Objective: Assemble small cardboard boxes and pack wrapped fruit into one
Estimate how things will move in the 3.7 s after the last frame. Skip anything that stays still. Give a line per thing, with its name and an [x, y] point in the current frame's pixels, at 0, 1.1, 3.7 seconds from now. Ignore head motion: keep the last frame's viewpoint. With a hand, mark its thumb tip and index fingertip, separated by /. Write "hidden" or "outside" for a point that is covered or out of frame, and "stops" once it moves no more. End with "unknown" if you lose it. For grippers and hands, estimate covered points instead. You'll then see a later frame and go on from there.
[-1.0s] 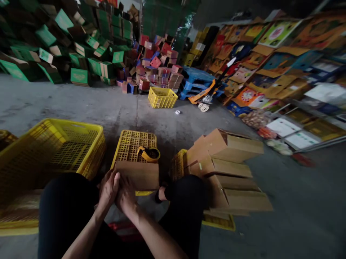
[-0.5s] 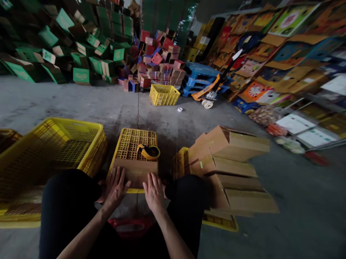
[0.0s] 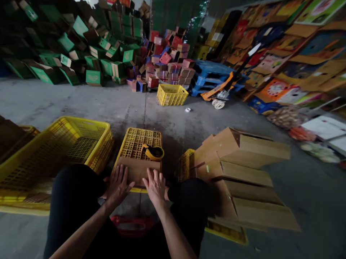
left hand: [133, 182]/[127, 168] [127, 177]/[125, 166] [115, 173]/[119, 167]
right hand: [145, 178]/[148, 168] [135, 178]/[138, 168] [119, 173]/[119, 163]

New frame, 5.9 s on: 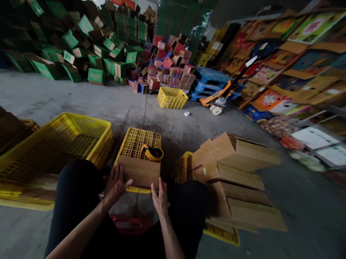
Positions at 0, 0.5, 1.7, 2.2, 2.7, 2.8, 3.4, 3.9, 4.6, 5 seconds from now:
small brown cardboard box: [138, 173] [140, 173] [140, 170] [143, 172] [150, 173] [147, 171] [144, 169] [143, 167] [143, 168] [141, 169]
left hand: [132, 180]/[126, 167] [133, 180]/[124, 166] [123, 170]/[121, 163] [125, 170]/[121, 165] unknown
right hand: [153, 185]/[158, 177] [155, 178]/[153, 173] [147, 179]/[151, 170] [160, 178]/[163, 171] [137, 180]/[142, 165] [130, 179]/[135, 164] [139, 178]/[134, 170] [133, 166]/[127, 164] [134, 165]/[129, 157] [136, 174]/[129, 167]

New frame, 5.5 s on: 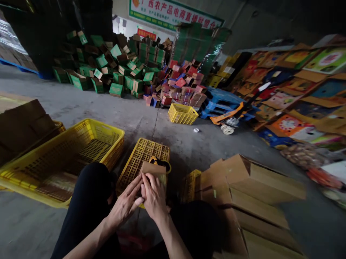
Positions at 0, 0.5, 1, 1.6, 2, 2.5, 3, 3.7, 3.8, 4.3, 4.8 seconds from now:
left hand: [142, 198]/[143, 178] [142, 192]/[145, 180] [153, 197]/[156, 183] [159, 202]/[160, 183] [161, 205]/[161, 183] [162, 204]/[162, 182] [167, 199]/[164, 175] [150, 190]/[148, 171] [152, 191]/[149, 171] [153, 192]/[149, 168] [153, 194]/[147, 167]
right hand: [144, 186]/[141, 173] [154, 197]/[152, 183] [163, 198]/[160, 186] [165, 199]/[162, 187] [164, 195]/[163, 182] [163, 183]/[163, 172] [165, 175]/[166, 166] [167, 170]/[164, 167] [164, 172]/[163, 166] [159, 169]/[161, 166] [161, 168]/[160, 162]

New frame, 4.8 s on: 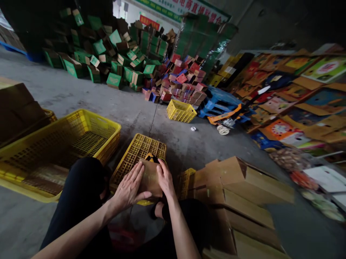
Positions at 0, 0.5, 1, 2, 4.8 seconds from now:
small brown cardboard box: [149, 180] [148, 179] [148, 178] [148, 181] [139, 179]
left hand: [149, 193]/[144, 166] [143, 197]/[146, 175] [142, 196]/[145, 176] [140, 195]/[146, 182] unknown
right hand: [158, 166]/[157, 160] [145, 192]/[148, 173] [146, 195]/[147, 182] [151, 190]/[158, 174] [146, 189]/[153, 181]

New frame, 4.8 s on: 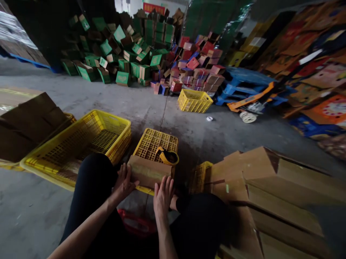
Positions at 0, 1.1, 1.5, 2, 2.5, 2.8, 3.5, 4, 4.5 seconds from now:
right hand: [157, 184]/[164, 176] [144, 183]/[146, 173] [135, 173]/[135, 166] [125, 167]/[125, 161] [127, 174]/[131, 164] [149, 180]/[155, 169] [164, 193]/[167, 172] [165, 194]/[165, 183] [165, 194]/[162, 184]

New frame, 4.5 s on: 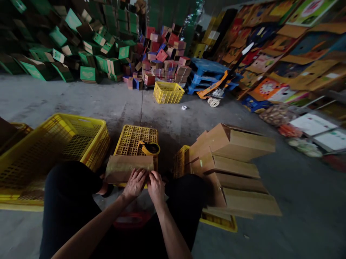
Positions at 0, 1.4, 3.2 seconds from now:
left hand: [143, 181]/[149, 172] [120, 179]/[113, 167] [119, 174]/[114, 165]
right hand: [150, 180]/[147, 172] [145, 175]/[145, 169] [150, 169]/[155, 160]

